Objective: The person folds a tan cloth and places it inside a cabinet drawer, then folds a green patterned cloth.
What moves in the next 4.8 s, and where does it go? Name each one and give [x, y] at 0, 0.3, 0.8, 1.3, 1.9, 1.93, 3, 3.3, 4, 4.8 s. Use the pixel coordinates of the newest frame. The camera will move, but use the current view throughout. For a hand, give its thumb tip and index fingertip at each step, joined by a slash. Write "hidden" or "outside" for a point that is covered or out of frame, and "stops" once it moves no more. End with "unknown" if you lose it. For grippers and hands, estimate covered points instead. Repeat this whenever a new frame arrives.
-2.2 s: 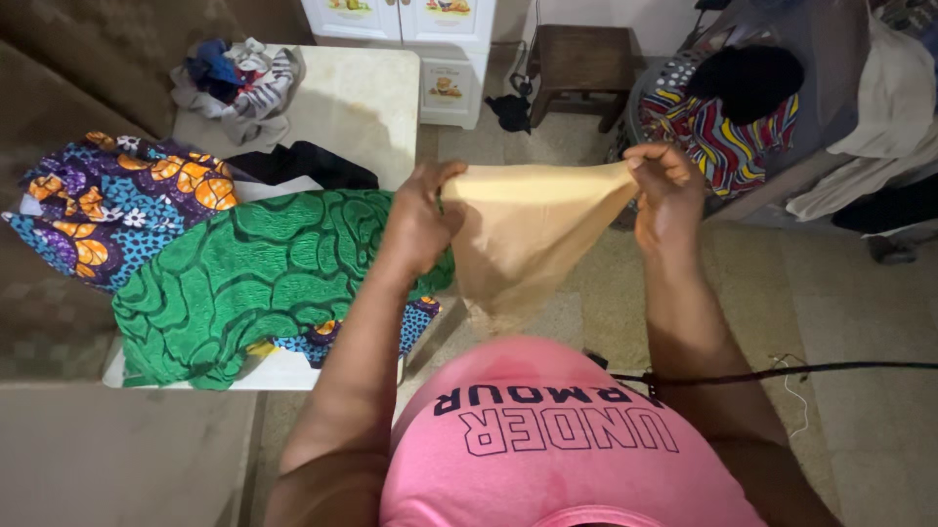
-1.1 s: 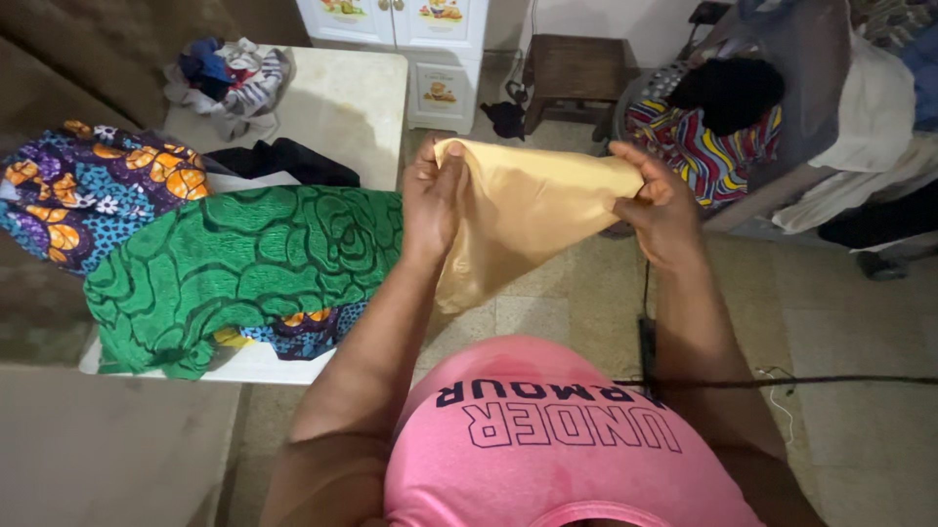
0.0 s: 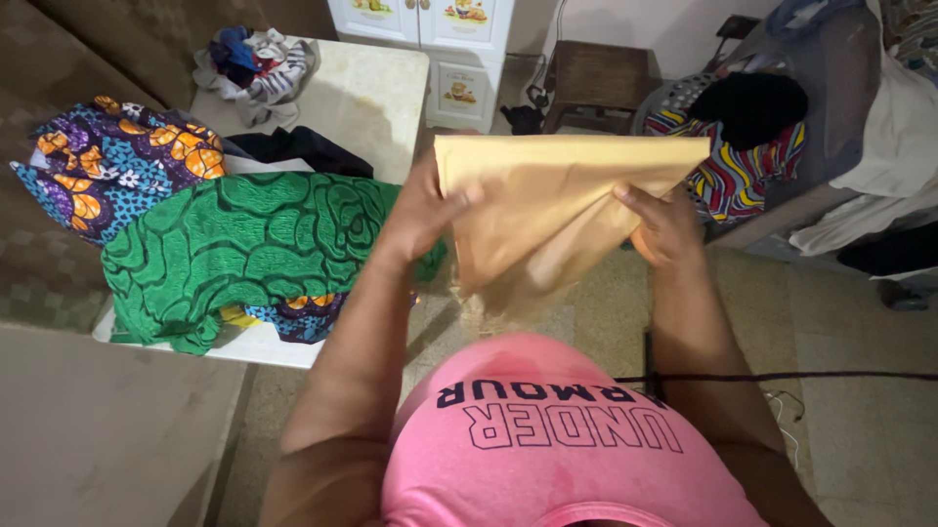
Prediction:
tan embroidered cloth: [545, 212] [559, 199] [562, 193] [564, 204] [572, 212] [571, 212] [523, 231] [529, 230] [538, 225] [533, 223]
left hand: [478, 189]/[474, 146] [483, 207]/[495, 208] [486, 178]/[491, 169] [487, 207]/[496, 186] [488, 203]/[498, 182] [488, 202]/[497, 182] [462, 176]/[469, 177] [462, 176]/[473, 179] [467, 176]/[478, 180] [467, 176]/[477, 170]
right hand: [621, 191]/[623, 157] [626, 186]/[628, 154] [628, 179]/[632, 165] [629, 179]/[627, 161] [645, 184]/[631, 166] [645, 184]/[631, 165] [629, 189]/[620, 177] [616, 206]/[626, 167] [631, 194]/[628, 188] [622, 224]/[621, 177]

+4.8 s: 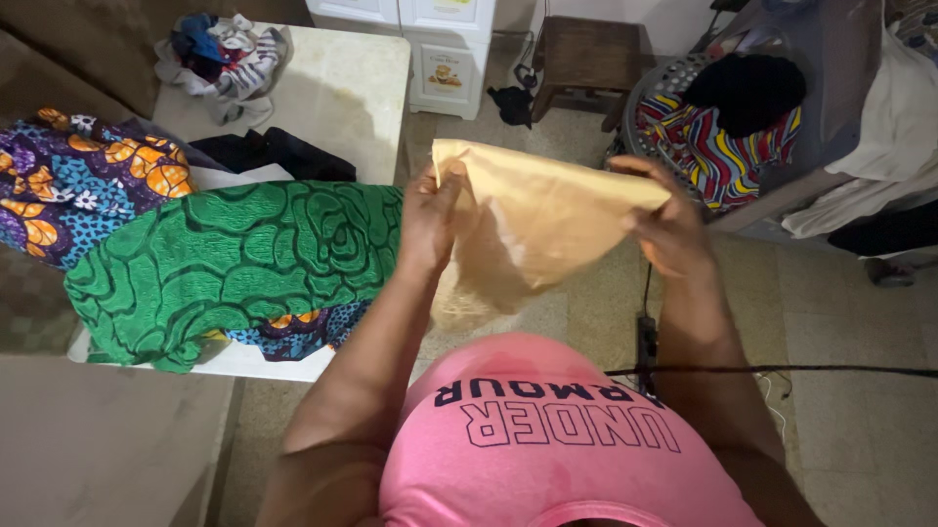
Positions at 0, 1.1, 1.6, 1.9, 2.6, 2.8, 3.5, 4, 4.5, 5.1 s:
tan embroidered cloth: [528, 217] [548, 203] [527, 207] [516, 217] [535, 220] [536, 242] [536, 219] [531, 204] [525, 219] [535, 221]
left hand: [458, 168]/[469, 162] [481, 210]/[491, 211] [473, 184]/[487, 184] [455, 180]/[461, 177] [458, 188]/[443, 177] [475, 208]/[477, 183] [465, 186]/[466, 167] [456, 179]/[454, 162] [473, 185]/[472, 171] [471, 168]/[467, 159]
right hand: [619, 218]/[618, 168] [637, 171]/[629, 147] [592, 238]/[584, 199] [591, 209]/[581, 187] [613, 182]/[630, 156] [623, 182]/[647, 152] [627, 197]/[621, 160] [604, 202]/[614, 156] [616, 181]/[616, 163] [642, 201]/[628, 151]

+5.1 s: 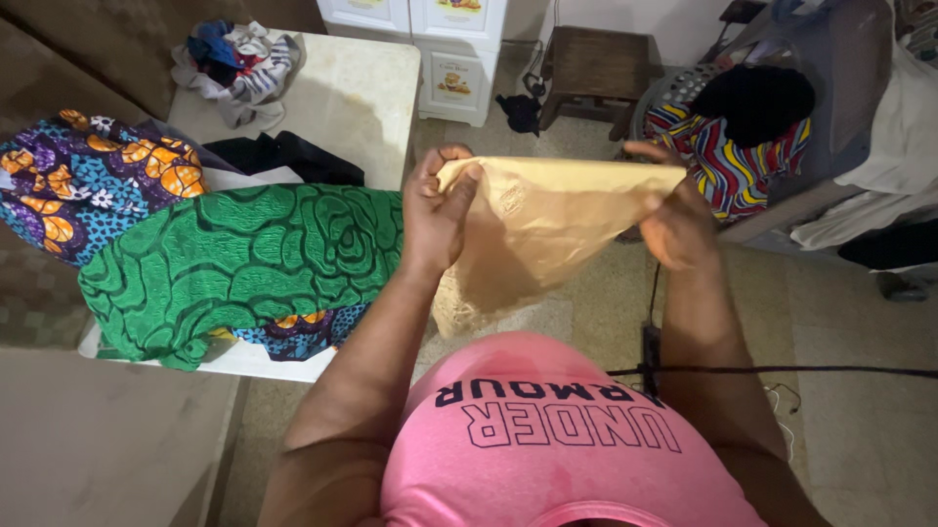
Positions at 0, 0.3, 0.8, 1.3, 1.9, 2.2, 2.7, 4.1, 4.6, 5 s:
tan embroidered cloth: [539, 222] [528, 230] [550, 220] [560, 200] [526, 217] [536, 224] [544, 222] [545, 219] [551, 230] [560, 204]
left hand: [476, 170]/[472, 161] [469, 172]/[465, 163] [484, 233]/[486, 213] [492, 200]/[498, 188] [464, 185]/[442, 168] [461, 188]/[455, 167] [474, 202]/[471, 173] [470, 173]/[480, 165] [495, 229]/[490, 186] [496, 208]/[500, 198]
right hand: [647, 203]/[633, 154] [601, 214]/[598, 187] [618, 202]/[618, 177] [637, 189]/[636, 155] [610, 207]/[615, 168] [618, 198]/[646, 143] [643, 187]/[634, 174] [644, 221]/[653, 159] [635, 193]/[634, 179] [641, 184]/[639, 158]

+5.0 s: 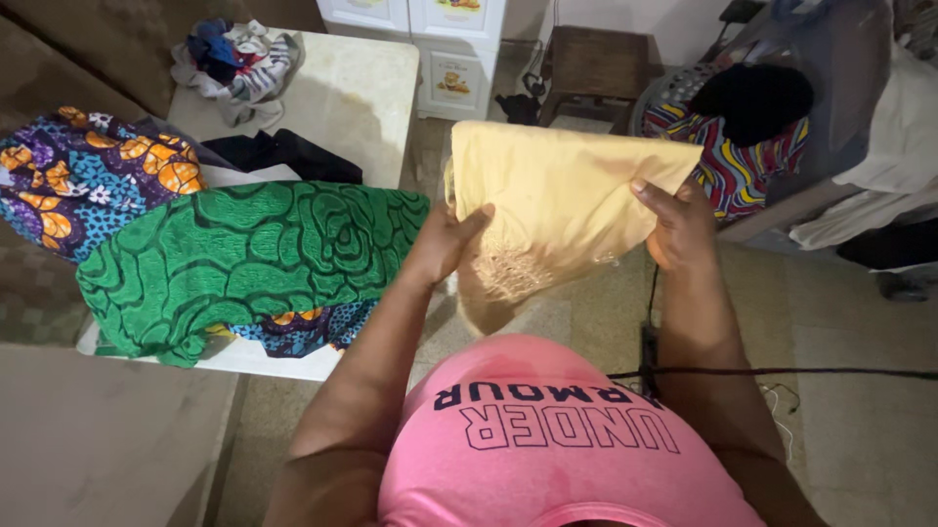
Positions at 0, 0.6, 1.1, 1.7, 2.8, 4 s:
tan embroidered cloth: [557, 205] [532, 210] [536, 227] [540, 224] [533, 232] [545, 206]
left hand: [493, 209]/[497, 199] [468, 186]/[475, 174] [462, 194]/[441, 154] [470, 196]/[463, 164] [465, 175]/[475, 168] [487, 200]/[491, 182]
right hand: [637, 184]/[635, 159] [605, 212]/[605, 170] [625, 189]/[648, 136] [655, 187]/[639, 150] [641, 209]/[642, 167] [627, 213]/[615, 167]

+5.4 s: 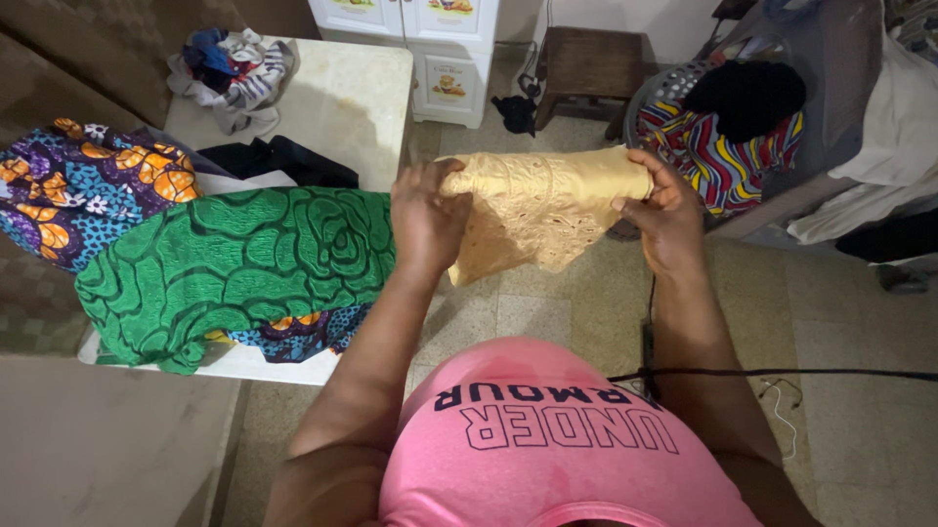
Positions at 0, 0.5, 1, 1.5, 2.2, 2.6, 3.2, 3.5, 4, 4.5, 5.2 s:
tan embroidered cloth: [539, 205] [527, 241] [520, 228] [541, 227] [538, 219] [536, 220] [547, 211] [547, 217] [574, 195] [530, 166] [541, 194]
left hand: [467, 198]/[459, 166] [464, 188]/[455, 166] [460, 179]/[463, 164] [475, 206]/[419, 179] [477, 202]/[442, 138] [485, 210]/[441, 130] [480, 226]/[482, 150] [468, 220]/[462, 138] [493, 224]/[481, 202] [489, 185]/[504, 172] [501, 194]/[493, 169]
right hand: [613, 200]/[630, 155] [626, 189]/[630, 170] [590, 206]/[613, 147] [619, 179]/[621, 168] [639, 196]/[609, 179] [607, 203]/[606, 168] [624, 190]/[621, 151] [623, 210]/[592, 185] [607, 210]/[613, 169] [553, 244]/[557, 202] [610, 192]/[563, 196]

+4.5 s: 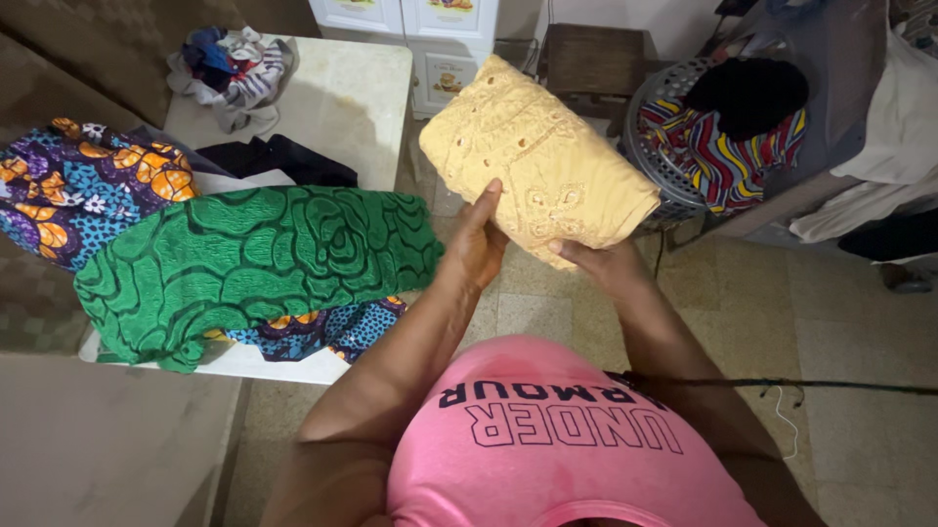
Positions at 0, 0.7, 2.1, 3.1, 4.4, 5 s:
tan embroidered cloth: [533, 165] [544, 194] [545, 179] [573, 227] [559, 157] [577, 85]
left hand: [492, 184]/[507, 171] [504, 193]/[496, 168] [461, 170]/[434, 141] [497, 200]/[512, 192] [471, 123]/[484, 122] [495, 122]/[502, 107]
right hand: [555, 243]/[560, 202] [613, 192]/[566, 195] [624, 192]/[611, 168] [674, 179]/[654, 180] [636, 146]/[625, 121] [662, 76]/[654, 51]

